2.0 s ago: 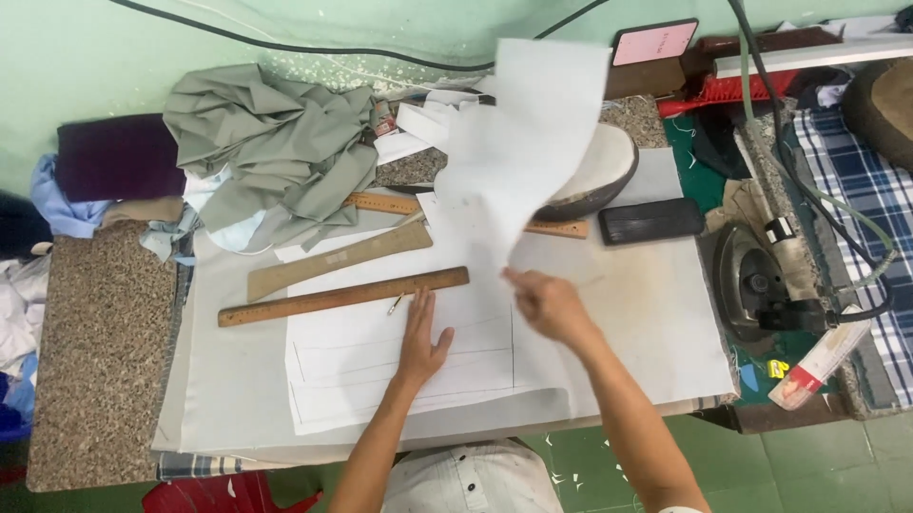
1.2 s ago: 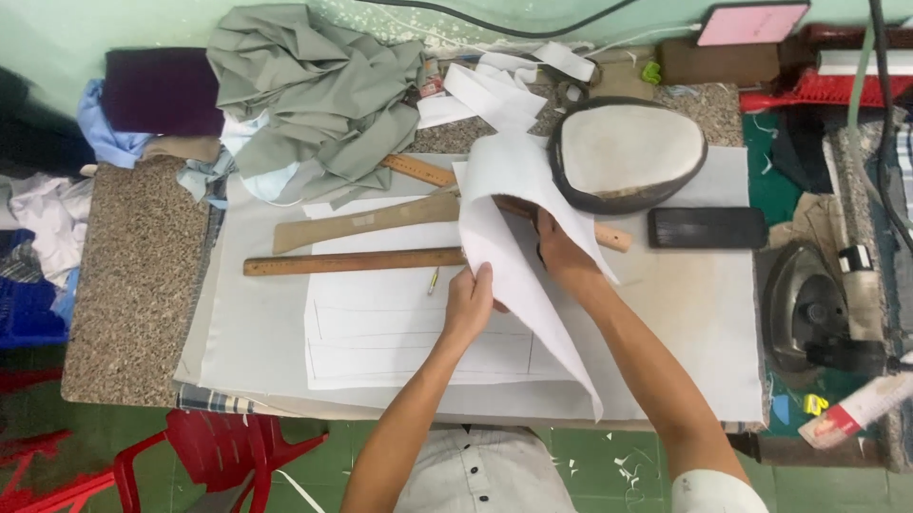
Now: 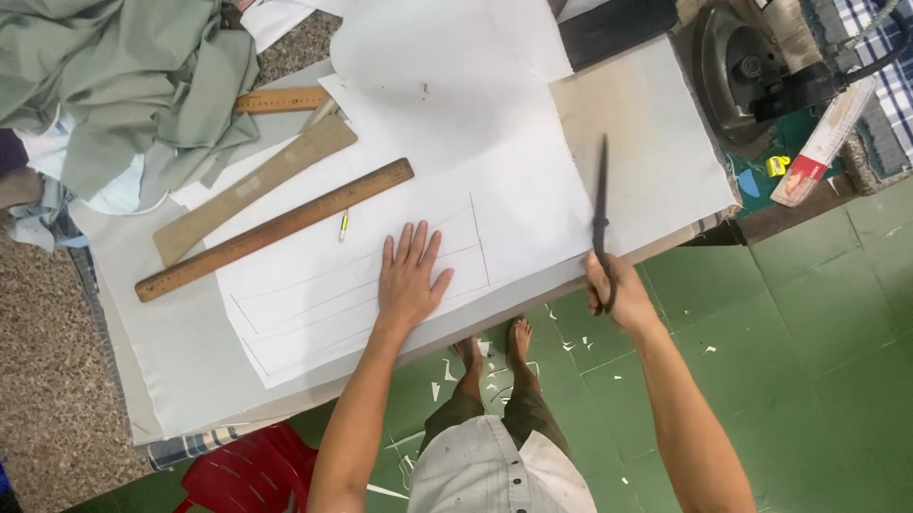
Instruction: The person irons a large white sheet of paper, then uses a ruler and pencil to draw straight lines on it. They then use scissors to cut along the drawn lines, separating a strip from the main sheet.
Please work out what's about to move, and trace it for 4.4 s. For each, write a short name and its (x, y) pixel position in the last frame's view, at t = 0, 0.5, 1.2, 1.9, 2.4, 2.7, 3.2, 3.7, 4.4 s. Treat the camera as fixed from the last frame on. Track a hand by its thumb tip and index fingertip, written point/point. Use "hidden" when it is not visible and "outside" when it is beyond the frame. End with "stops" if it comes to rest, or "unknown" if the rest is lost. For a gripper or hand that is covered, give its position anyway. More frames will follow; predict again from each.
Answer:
large black tailor's scissors: (601, 231) (530, 385) (513, 379) (498, 351) (497, 350) (497, 350) (498, 350) (496, 338) (489, 355)
left hand: (452, 270)/(440, 233) (458, 262)/(450, 225) (465, 254)/(462, 218) (465, 253)/(462, 218) (464, 253)/(461, 217) (464, 251)/(461, 217) (464, 252)/(461, 216) (463, 252)/(460, 216) (421, 279)/(410, 245)
right hand: (587, 253)/(584, 278) (538, 433)/(534, 435) (516, 419)/(510, 425) (490, 393)/(495, 399) (491, 391)/(495, 400) (491, 391)/(496, 401) (491, 392)/(494, 404) (489, 378)/(492, 389) (488, 403)/(494, 395)

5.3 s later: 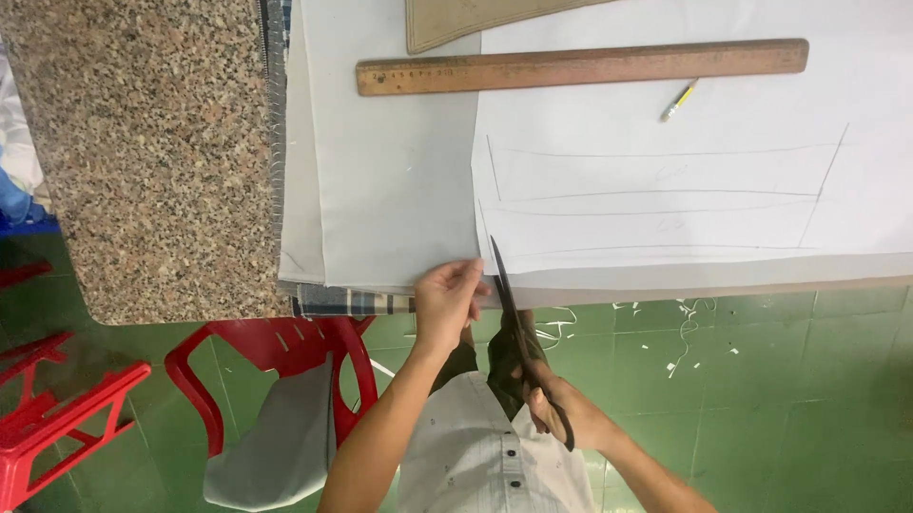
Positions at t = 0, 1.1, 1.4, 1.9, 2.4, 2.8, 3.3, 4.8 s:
large black tailor's scissors: (525, 345) (511, 328) (511, 329) (511, 327) (511, 328) (510, 311) (512, 303) (862, 202)
thin white paper offcut: hidden hidden hidden hidden hidden hidden (482, 237) (522, 189)
left hand: (481, 262)/(483, 269) (482, 260)/(488, 269) (482, 261)/(486, 269) (481, 260)/(485, 269) (482, 260)/(486, 269) (482, 259)/(487, 268) (481, 259)/(485, 267) (758, 247)/(724, 217)
right hand: (529, 392)/(510, 380) (511, 372)/(501, 364) (511, 372)/(503, 370) (509, 370)/(503, 369) (509, 369)/(505, 375) (510, 355)/(500, 357) (520, 346)/(503, 350) (897, 254)/(894, 223)

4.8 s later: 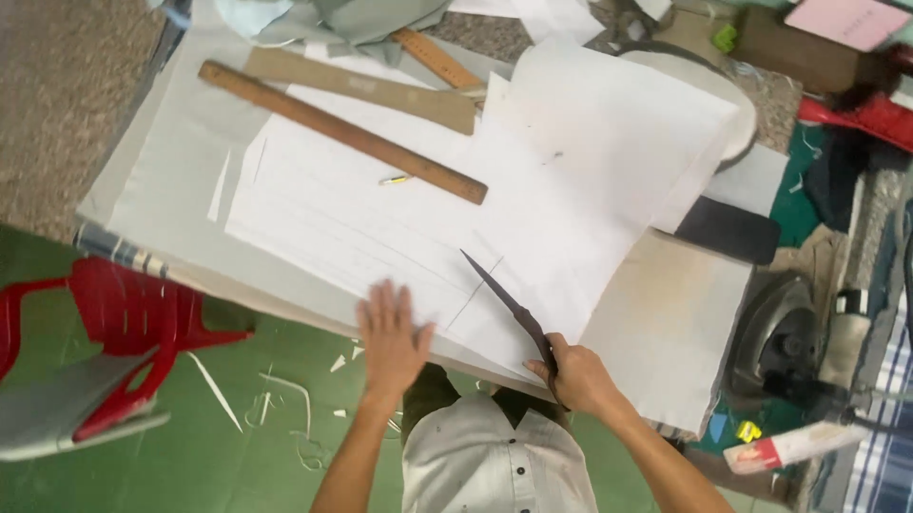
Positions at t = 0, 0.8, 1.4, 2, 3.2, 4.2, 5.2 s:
large black tailor's scissors: (525, 321) (551, 350) (549, 354) (540, 326) (538, 323) (505, 313) (504, 312)
left hand: (434, 324)/(406, 287) (438, 311)/(410, 291) (440, 309)/(412, 290) (427, 304)/(407, 282) stops
right hand: (532, 367)/(549, 348) (587, 364)/(581, 391) (570, 382)/(572, 390) (563, 352)/(572, 354) (560, 348)/(572, 351) (522, 339)/(537, 342) (521, 338)/(539, 345)

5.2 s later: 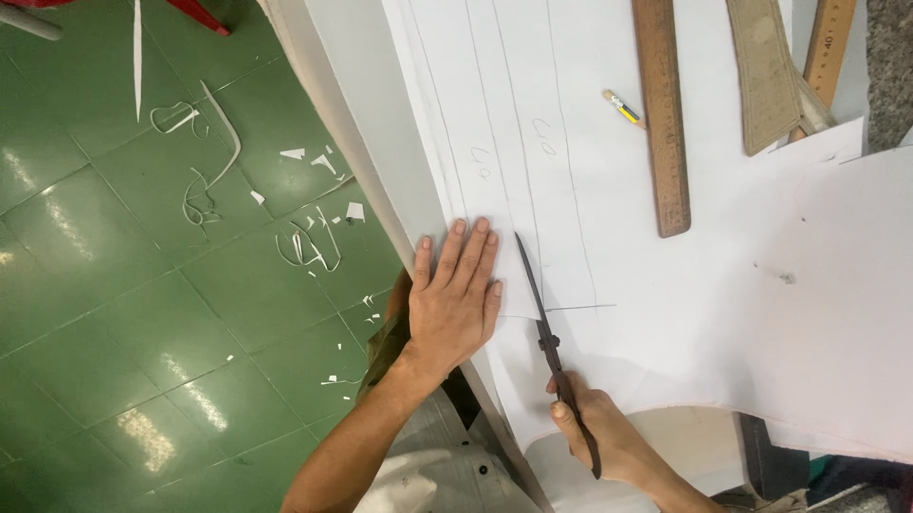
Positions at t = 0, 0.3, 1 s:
large black tailor's scissors: (551, 348) (551, 347) (539, 311)
left hand: (500, 281)/(496, 231) (500, 284)/(496, 235) (476, 177)/(473, 119)
right hand: (554, 403)/(549, 404) (559, 405)/(545, 397) (539, 367)/(528, 358)

